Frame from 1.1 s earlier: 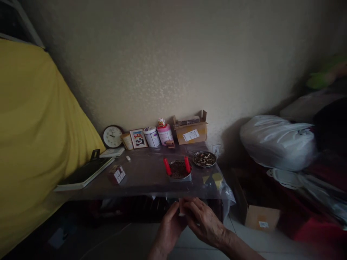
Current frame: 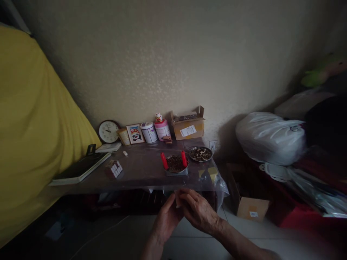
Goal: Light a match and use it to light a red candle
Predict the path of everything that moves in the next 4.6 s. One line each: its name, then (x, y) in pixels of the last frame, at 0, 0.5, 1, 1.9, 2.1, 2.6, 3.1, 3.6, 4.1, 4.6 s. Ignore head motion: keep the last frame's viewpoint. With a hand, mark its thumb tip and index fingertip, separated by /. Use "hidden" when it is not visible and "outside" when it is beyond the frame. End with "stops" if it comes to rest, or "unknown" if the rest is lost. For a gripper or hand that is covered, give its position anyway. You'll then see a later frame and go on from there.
small matchbox: (178, 199) (179, 201) (180, 204) (183, 215) (184, 216) (185, 223) (185, 224) (185, 223) (184, 221) (181, 210)
left hand: (175, 195)/(181, 192) (176, 195)/(182, 191) (176, 197)/(183, 196) (184, 205)/(189, 215) (186, 206)/(190, 217) (188, 216)/(191, 219) (190, 218)/(189, 222) (188, 215)/(192, 216) (188, 211)/(192, 214) (181, 200)/(184, 193)
right hand: (186, 206)/(179, 201) (188, 206)/(181, 202) (189, 193)/(186, 195) (192, 210)/(187, 211) (192, 211)/(188, 212) (192, 214)/(191, 215) (191, 215)/(190, 217) (192, 216)/(189, 217) (191, 216)/(191, 214) (194, 197)/(188, 198)

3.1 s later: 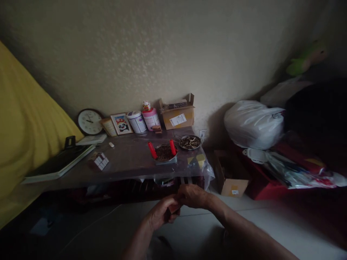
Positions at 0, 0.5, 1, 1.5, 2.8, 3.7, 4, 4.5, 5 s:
small matchbox: (173, 207) (174, 206) (173, 205) (170, 195) (170, 193) (170, 185) (172, 184) (170, 182) (170, 182)
wooden matchstick: hidden hidden hidden (176, 183) (176, 181) hidden hidden (177, 175) (173, 178)
left hand: (178, 201)/(177, 205) (177, 199)/(181, 200) (177, 195)/(181, 198) (170, 186)/(173, 180) (170, 187)/(173, 180) (167, 184)/(168, 180) stops
right hand: (180, 199)/(179, 200) (181, 199)/(178, 200) (180, 200)/(180, 198) (183, 183)/(177, 183) (179, 179)/(177, 180) (169, 191)/(170, 183) (171, 187)/(172, 180) (182, 172)/(179, 174) (177, 178)/(174, 178)

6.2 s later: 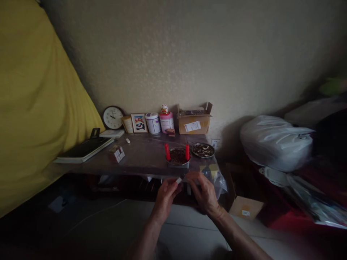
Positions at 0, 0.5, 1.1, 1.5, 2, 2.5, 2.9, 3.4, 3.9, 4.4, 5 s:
wooden matchstick: (184, 180) (190, 173) (203, 165) (204, 161) (199, 153) (193, 146) (190, 145) (191, 145) (191, 145) (190, 145) (214, 151)
right hand: (190, 180)/(187, 179) (194, 176)/(190, 176) (208, 164)/(206, 166) (209, 164)/(207, 165) (204, 153)/(202, 154) (198, 146)/(198, 147) (196, 145)/(195, 147) (195, 145)/(195, 146) (195, 145)/(195, 146) (194, 144)/(195, 146) (220, 147)/(219, 148)

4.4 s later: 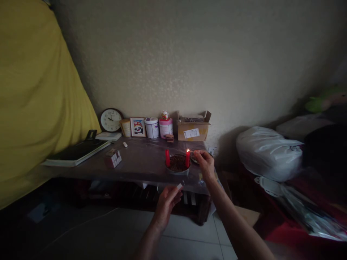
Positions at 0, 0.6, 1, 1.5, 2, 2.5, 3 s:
small matchbox: (180, 186) (180, 187) (180, 187) (181, 188) (183, 192) (183, 204) (183, 207)
wooden matchstick: (191, 152) (215, 159) (211, 160) (205, 156) hidden hidden hidden
left hand: (176, 188)/(179, 188) (177, 188)/(178, 189) (178, 188)/(178, 190) (178, 188)/(179, 191) (180, 191)/(180, 193) (185, 204)/(184, 200) (183, 203)/(184, 202)
right hand: (196, 152)/(196, 154) (220, 155)/(219, 157) (216, 162)/(216, 162) (207, 157)/(206, 157) (205, 166)/(202, 167) (185, 207)/(183, 205) (186, 214)/(183, 209)

